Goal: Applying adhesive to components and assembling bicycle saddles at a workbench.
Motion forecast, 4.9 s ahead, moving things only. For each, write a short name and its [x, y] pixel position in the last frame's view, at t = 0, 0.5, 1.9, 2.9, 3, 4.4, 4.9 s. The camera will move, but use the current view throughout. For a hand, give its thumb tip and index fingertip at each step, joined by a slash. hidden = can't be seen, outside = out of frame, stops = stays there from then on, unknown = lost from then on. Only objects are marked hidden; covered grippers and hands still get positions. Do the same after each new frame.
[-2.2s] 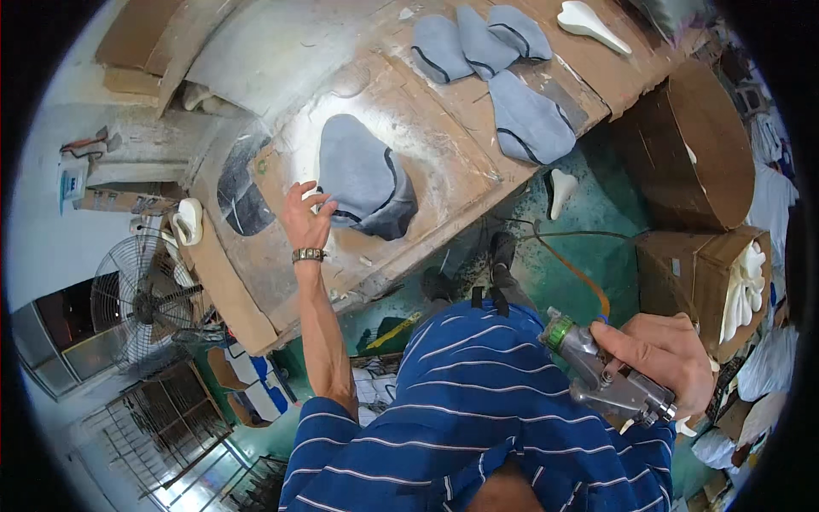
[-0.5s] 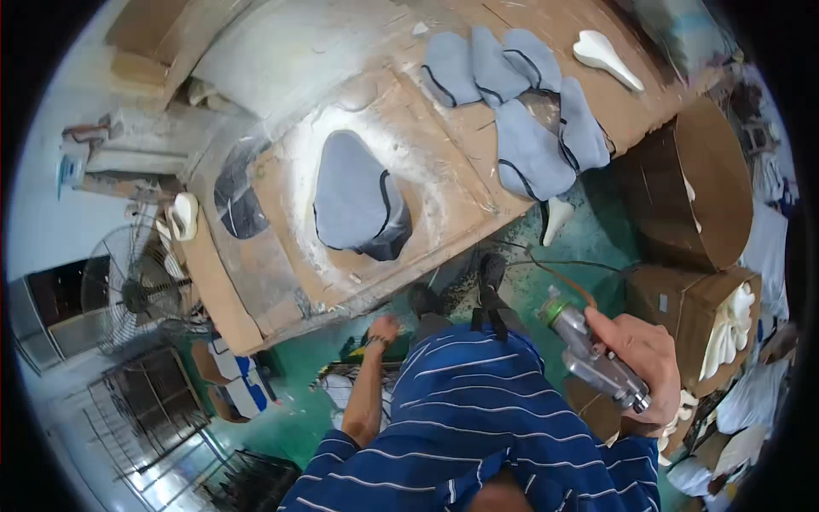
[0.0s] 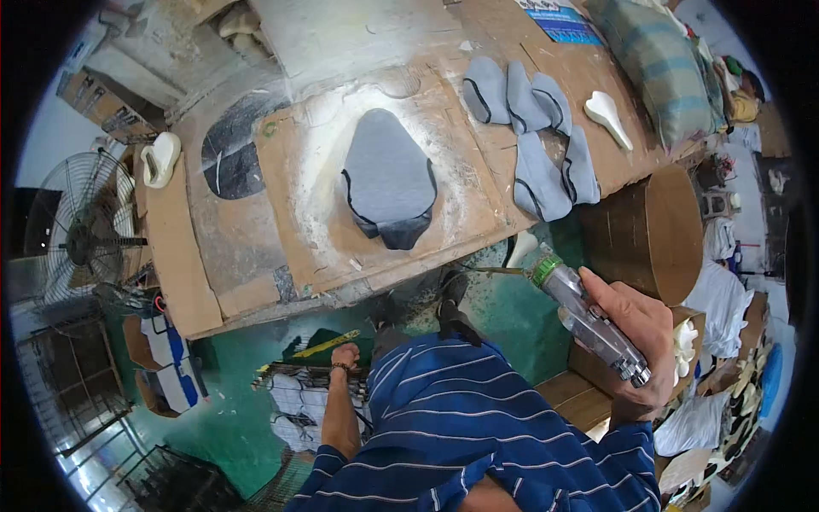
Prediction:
metal spray gun with green collar: [589, 320] [456, 416] [563, 423] [615, 337] [611, 346] [617, 371] [625, 360]
grey saddle cover with black trim: [388, 168] [388, 168] [396, 174] [425, 173] [425, 173] [425, 173] [430, 159]
left hand: [354, 350]/[359, 348] [345, 341]/[349, 337] [362, 187]/[357, 170] [316, 259]/[308, 242] [315, 270]/[308, 253] [357, 209]/[352, 186] [379, 160]/[377, 151]
right hand: [584, 352]/[588, 269] [464, 428]/[445, 356] [555, 435]/[575, 382] [609, 358]/[618, 292] [607, 361]/[616, 296] [611, 385]/[621, 330] [622, 376]/[633, 321]

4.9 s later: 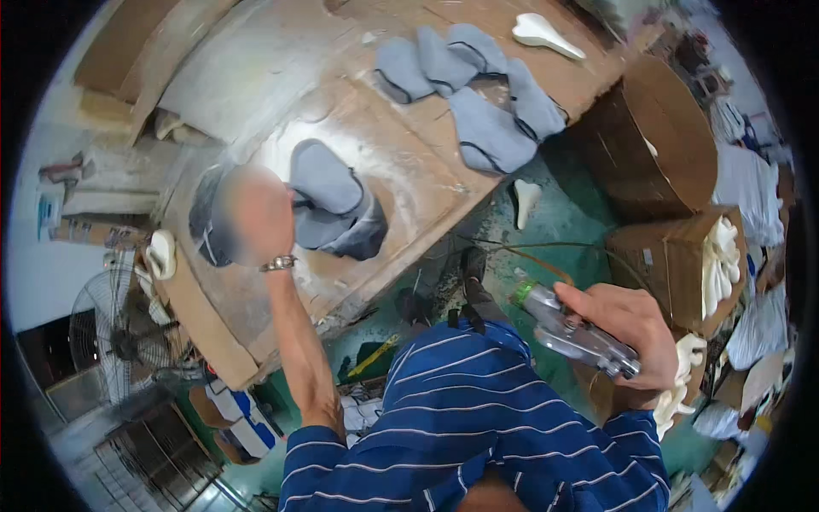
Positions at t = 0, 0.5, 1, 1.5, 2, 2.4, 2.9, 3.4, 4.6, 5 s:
metal spray gun with green collar: [572, 333] [595, 318] [580, 306] [414, 337] [279, 454] [295, 497] [371, 501] [504, 423] [462, 278] [465, 347]
grey saddle cover with black trim: [325, 179] [444, 109] [444, 116] stops
left hand: [294, 198]/[289, 191] [426, 151]/[419, 136] [401, 299]/[399, 290] [383, 360]/[385, 357] [362, 341]/[362, 337] [358, 331]/[357, 325] [321, 299]/[321, 290] [311, 231]/[301, 219] [305, 297]/[293, 283] [312, 312]/[303, 302]
right hand: [578, 352]/[569, 279] [592, 346]/[593, 281] [588, 338]/[574, 259] [435, 393]/[396, 272] [303, 461]/[241, 413] [317, 507]/[266, 471] [390, 510]/[348, 478] [515, 439]/[497, 381] [483, 306]/[434, 228] [483, 414]/[459, 284]

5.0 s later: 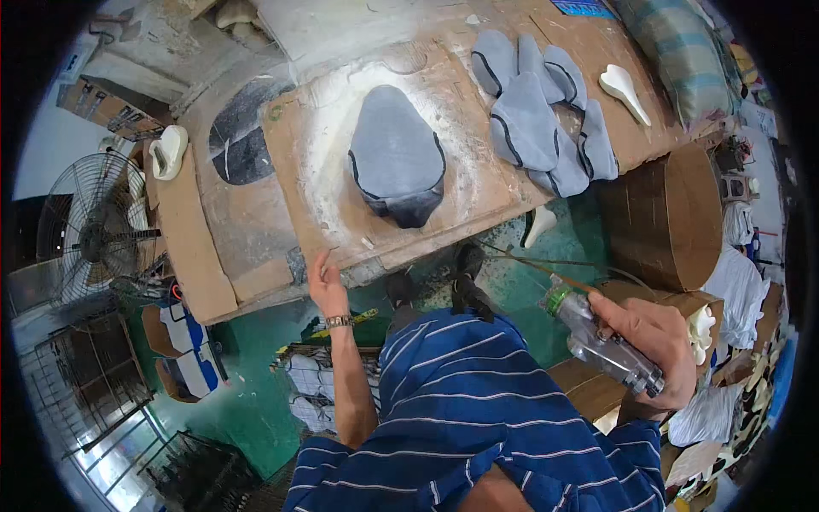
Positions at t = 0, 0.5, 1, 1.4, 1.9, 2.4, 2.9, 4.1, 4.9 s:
metal spray gun with green collar: [601, 340] [622, 349] [620, 354] [652, 326] [630, 306] [508, 334] [530, 351] [353, 413] [345, 498]
grey saddle cover with black trim: [395, 143] [395, 143] [395, 143] [395, 143] [348, 124] [202, 128] [222, 159] stops
left hand: [333, 264]/[324, 251] [335, 237]/[329, 221] [326, 219]/[317, 202] [364, 191]/[358, 177] [295, 128]/[287, 122] [201, 166]/[193, 157] [242, 234]/[221, 226] [304, 295]/[297, 283] [312, 293]/[306, 280]
right hand: [609, 398]/[601, 286] [612, 362]/[624, 302] [616, 363]/[624, 306] [651, 341]/[655, 289] [631, 355]/[627, 262] [511, 364]/[500, 288] [519, 375]/[541, 293] [360, 431]/[341, 366] [361, 502]/[332, 472]

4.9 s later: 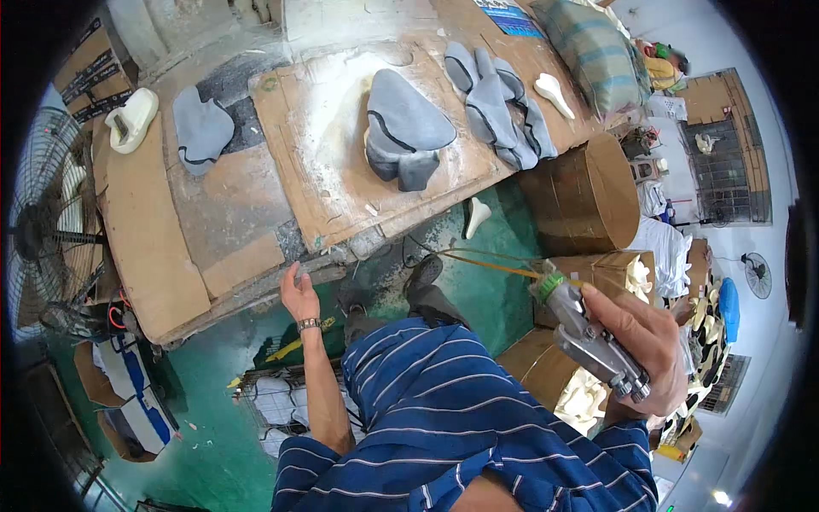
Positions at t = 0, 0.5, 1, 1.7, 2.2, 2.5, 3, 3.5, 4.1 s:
metal spray gun with green collar: [591, 335] [625, 276] [630, 243] [625, 190] [637, 196] [642, 193] [640, 206] [644, 201] [639, 219]
left hand: [304, 276]/[296, 262] [338, 211]/[330, 198] [372, 146]/[358, 134] [373, 146]/[361, 134] [328, 185]/[315, 177] [327, 223]/[316, 216] [367, 150]/[353, 139] [382, 143]/[378, 133] [393, 127]/[390, 121]
right hand: [588, 351]/[595, 278] [625, 298]/[622, 246] [634, 258]/[625, 219] [633, 210]/[619, 169] [648, 218]/[625, 171] [656, 217]/[634, 170] [634, 216]/[630, 172] [655, 221]/[635, 181] [645, 237]/[631, 192]

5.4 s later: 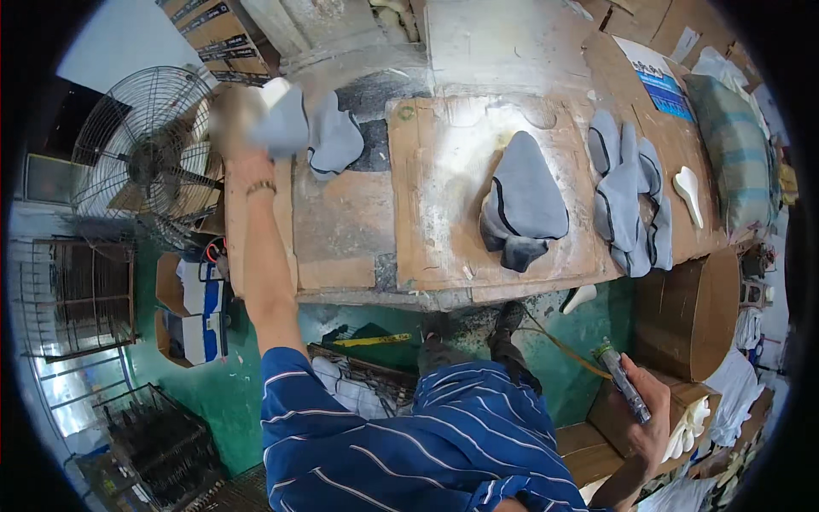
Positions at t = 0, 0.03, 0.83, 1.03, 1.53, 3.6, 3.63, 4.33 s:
metal spray gun with green collar: [624, 383] [623, 383] [679, 371] [666, 392] [611, 401] [682, 406] [683, 405] [701, 362]
grey saddle cover with black trim: [280, 125] [284, 140] [287, 153] stops
left hand: [263, 152]/[257, 144] [267, 169]/[262, 161] [370, 312]/[362, 303] [384, 308]/[375, 298] [399, 300]/[395, 288] [485, 225]/[480, 200] [485, 224]/[481, 199] [488, 216]/[468, 187]
right hand: [615, 406]/[627, 356] [613, 405]/[626, 356] [671, 404]/[695, 339] [659, 427]/[674, 358] [598, 424]/[627, 363] [672, 420]/[692, 379] [673, 417]/[693, 377] [693, 387]/[704, 335]

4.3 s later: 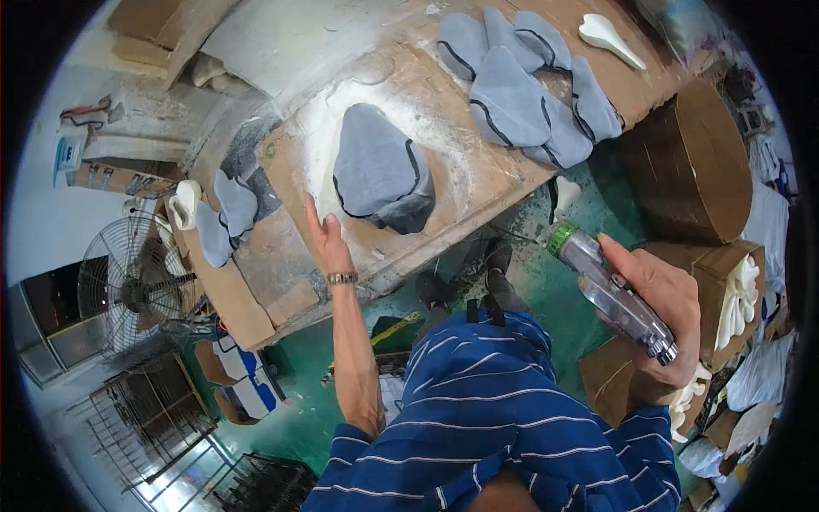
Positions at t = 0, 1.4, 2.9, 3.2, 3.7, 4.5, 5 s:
metal spray gun with green collar: [612, 292] [562, 381] [553, 345] [489, 354] [429, 365] [311, 228] [317, 235]
grey saddle cover with black trim: [375, 160] [375, 160] [337, 158] [364, 172] [247, 222] [243, 367] [179, 315]
left hand: [333, 211]/[310, 196] [334, 266]/[324, 256] [316, 171]/[309, 167] [346, 170]/[337, 169] [206, 246]/[198, 241] [234, 393]/[227, 390] [160, 324]/[156, 322]
right hand: [606, 339]/[605, 240] [565, 391]/[553, 323] [562, 383]/[552, 298] [497, 386]/[488, 303] [452, 384]/[411, 329] [329, 242]/[311, 222] [363, 274]/[345, 253]

